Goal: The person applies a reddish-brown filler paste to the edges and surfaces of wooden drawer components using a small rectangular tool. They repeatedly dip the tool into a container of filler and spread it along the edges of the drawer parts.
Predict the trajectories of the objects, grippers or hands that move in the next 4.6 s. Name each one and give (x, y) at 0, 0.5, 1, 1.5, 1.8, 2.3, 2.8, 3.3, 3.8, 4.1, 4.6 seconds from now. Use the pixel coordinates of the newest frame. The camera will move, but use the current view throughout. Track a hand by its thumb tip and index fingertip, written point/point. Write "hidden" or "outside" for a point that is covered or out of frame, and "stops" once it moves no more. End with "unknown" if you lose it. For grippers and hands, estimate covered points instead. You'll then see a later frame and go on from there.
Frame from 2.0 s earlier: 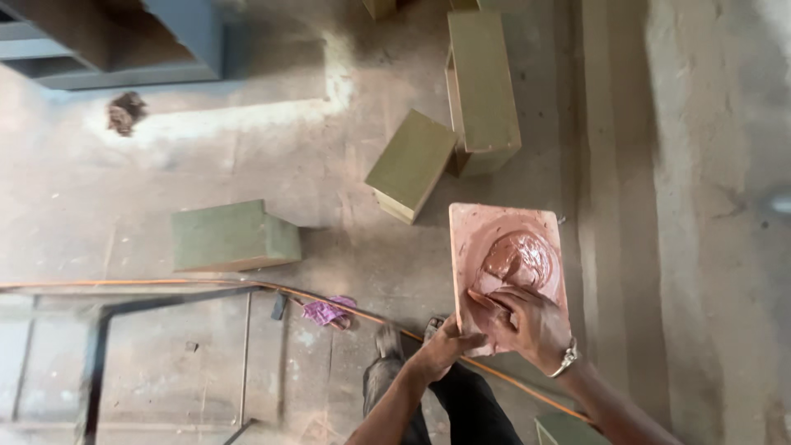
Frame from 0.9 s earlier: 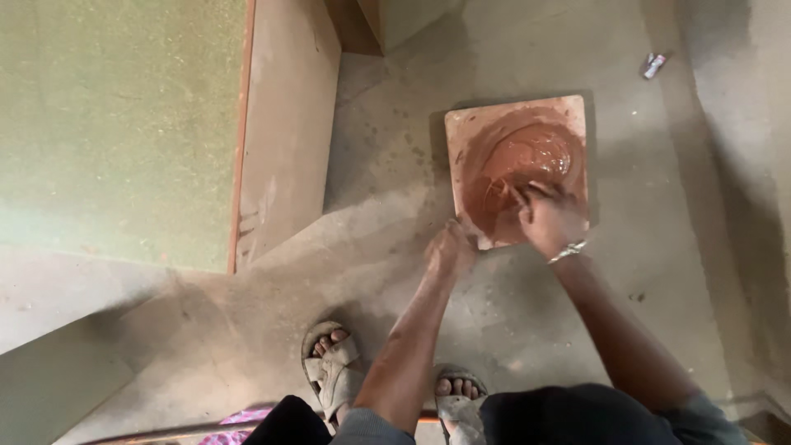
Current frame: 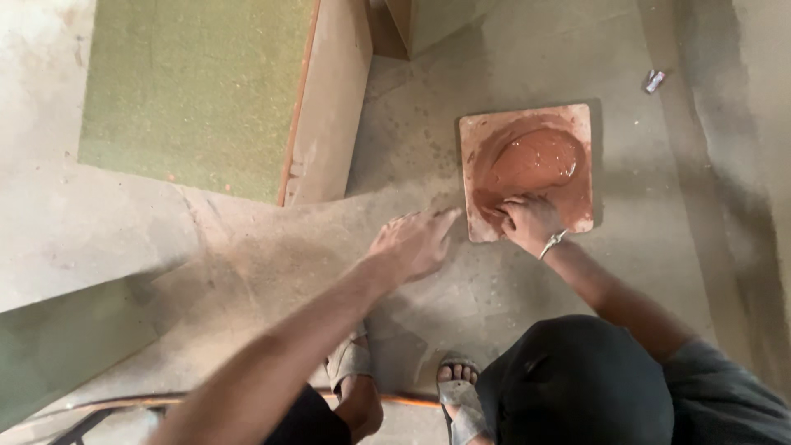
small rectangular filler scraper: (507, 204) (541, 199) (512, 204) (537, 203) (500, 192) (510, 213) (505, 145) outside outside outside outside
green-sided wooden drawer: (204, 87) (200, 61) (286, 98) (256, 135) (263, 135) (275, 137) (285, 142) (284, 135) stops
left hand: (445, 236)/(452, 212) (248, 224)/(177, 159) (319, 190)/(304, 172) (341, 260)/(342, 248) (245, 251)/(254, 237) (154, 200)/(169, 178) (216, 31)/outside (234, 38)/outside (223, 35)/outside (232, 37)/outside (236, 36)/outside
right hand: (507, 208)/(506, 197) (539, 216)/(535, 203) (500, 212)/(490, 191) (515, 221)/(510, 211) (503, 209)/(491, 199) (509, 223)/(505, 213) (525, 140)/(522, 133) outside outside outside outside

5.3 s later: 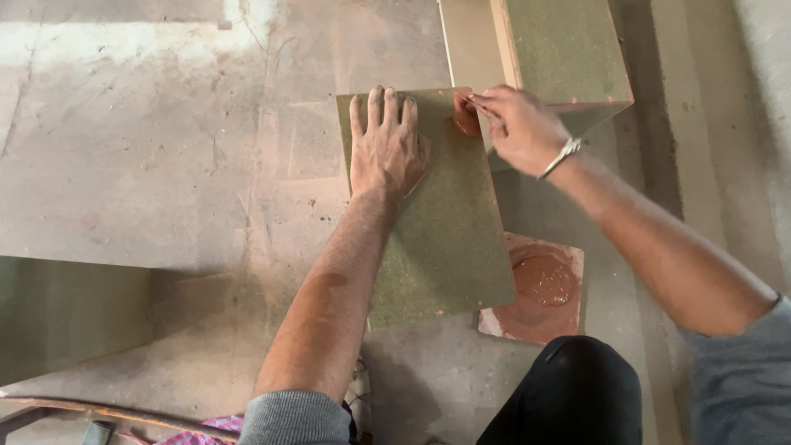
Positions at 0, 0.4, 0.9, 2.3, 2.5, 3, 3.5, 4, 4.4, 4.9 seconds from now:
small rectangular filler scraper: (477, 103) (475, 107) (493, 155) (497, 205) (507, 180) (518, 284) (522, 255) (513, 307) (509, 256) (504, 261)
right hand: (491, 121)/(479, 105) (496, 123)/(479, 104) (514, 169)/(493, 150) (522, 237)/(507, 206) (529, 206)/(514, 174) (534, 295)/(528, 287) (545, 272)/(533, 241) (535, 323)/(524, 307) (529, 291)/(509, 257) (516, 276)/(510, 266)

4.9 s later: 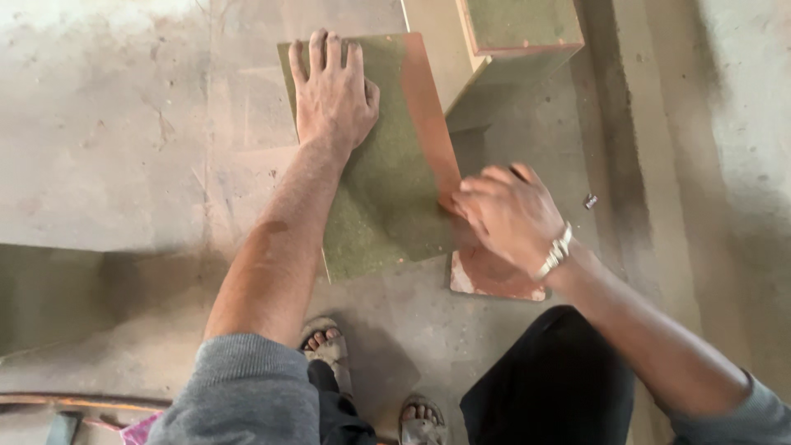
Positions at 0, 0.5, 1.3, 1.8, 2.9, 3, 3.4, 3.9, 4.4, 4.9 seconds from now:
small rectangular filler scraper: (460, 205) (517, 241) (541, 206) (475, 167) (471, 188) (487, 224) (462, 201) (478, 176) (462, 194) (528, 232)
green-sided wooden drawer: (377, 155) (375, 156) (349, 140) (355, 154) stops
left hand: (362, 84)/(347, 46) (280, 119)/(271, 115) (363, 191)/(374, 199) (388, 216)/(404, 214) (394, 220)/(402, 216) (393, 221)/(401, 218) (396, 218)/(406, 225) (394, 217)/(404, 208) (393, 228)/(379, 254) (321, 179)/(328, 163)
right hand: (472, 218)/(466, 209) (533, 250)/(520, 243) (546, 223)/(547, 219) (484, 198)/(473, 160) (490, 219)/(476, 187) (499, 236)/(489, 209) (475, 214)/(465, 197) (490, 212)/(463, 183) (477, 188)/(463, 172) (533, 237)/(521, 226)

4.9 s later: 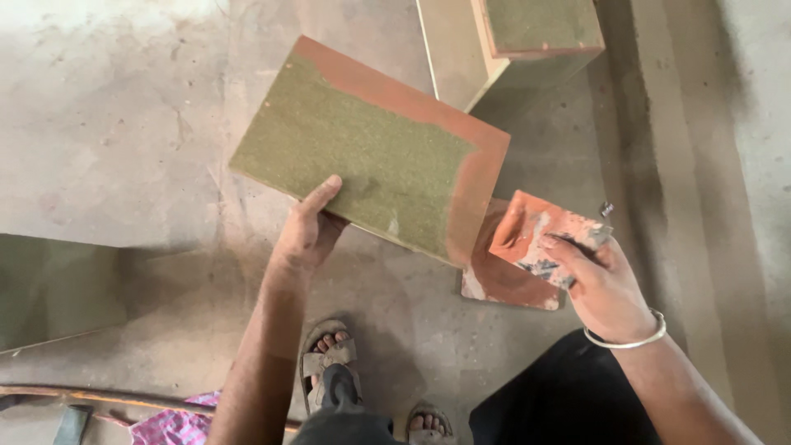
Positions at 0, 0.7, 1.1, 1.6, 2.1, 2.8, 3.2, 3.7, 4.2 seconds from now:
small rectangular filler scraper: (544, 239) (322, 193) (327, 210) (291, 257) (337, 255) (291, 179) (257, 230) (339, 264) (282, 258)
green-sided wooden drawer: (371, 152) (401, 186) (394, 182) (398, 186) (384, 183) (398, 190) (381, 186) (391, 183) (396, 192)
left hand: (332, 181)/(339, 164) (408, 256)/(416, 247) (400, 264)/(402, 241) (366, 270)/(369, 234) (364, 269)/(370, 232) (379, 270)/(370, 236) (365, 271)/(353, 225) (370, 269)/(378, 241) (365, 277)/(366, 232)
right hand: (549, 244)/(537, 233) (367, 208)/(313, 196) (355, 217)/(317, 216) (309, 274)/(275, 268) (377, 264)/(325, 260) (312, 191)/(296, 190) (282, 231)/(264, 227) (370, 269)/(320, 260) (291, 277)/(295, 271)

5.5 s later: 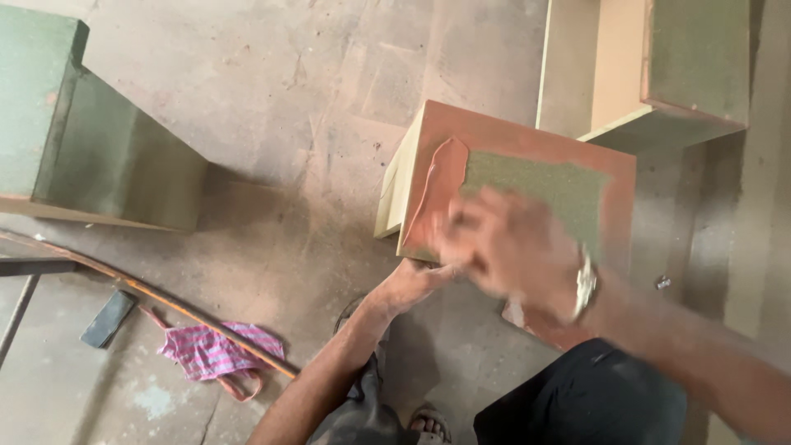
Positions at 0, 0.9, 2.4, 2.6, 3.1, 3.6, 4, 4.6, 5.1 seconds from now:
small rectangular filler scraper: (445, 232) (693, 224) (544, 308) (524, 318) (626, 195) (625, 174) (595, 175) (604, 164) (590, 181)
green-sided wooden drawer: (519, 192) (519, 204) (498, 147) (508, 141) stops
left hand: (466, 265)/(472, 248) (467, 265)/(477, 240) (530, 223)/(523, 193) (561, 275)/(546, 231) (625, 129)/(664, 109) (582, 141)/(626, 109) (570, 143)/(616, 114) (561, 140)/(606, 113) (561, 141)/(603, 119)
right hand: (466, 256)/(445, 233) (690, 231)/(674, 215) (540, 324)/(543, 307) (529, 323)/(528, 307) (630, 203)/(624, 196) (613, 181)/(611, 174) (590, 185)/(598, 170) (600, 179)/(607, 158) (584, 192)/(587, 171)

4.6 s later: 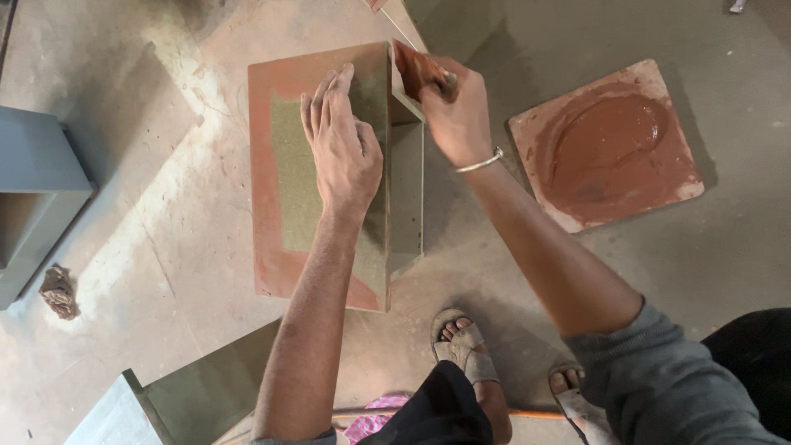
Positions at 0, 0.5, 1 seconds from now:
small rectangular filler scraper: (419, 74) (429, 99) (416, 79)
right hand: (432, 89)/(418, 64) (434, 115)/(418, 94) (428, 96)/(416, 64)

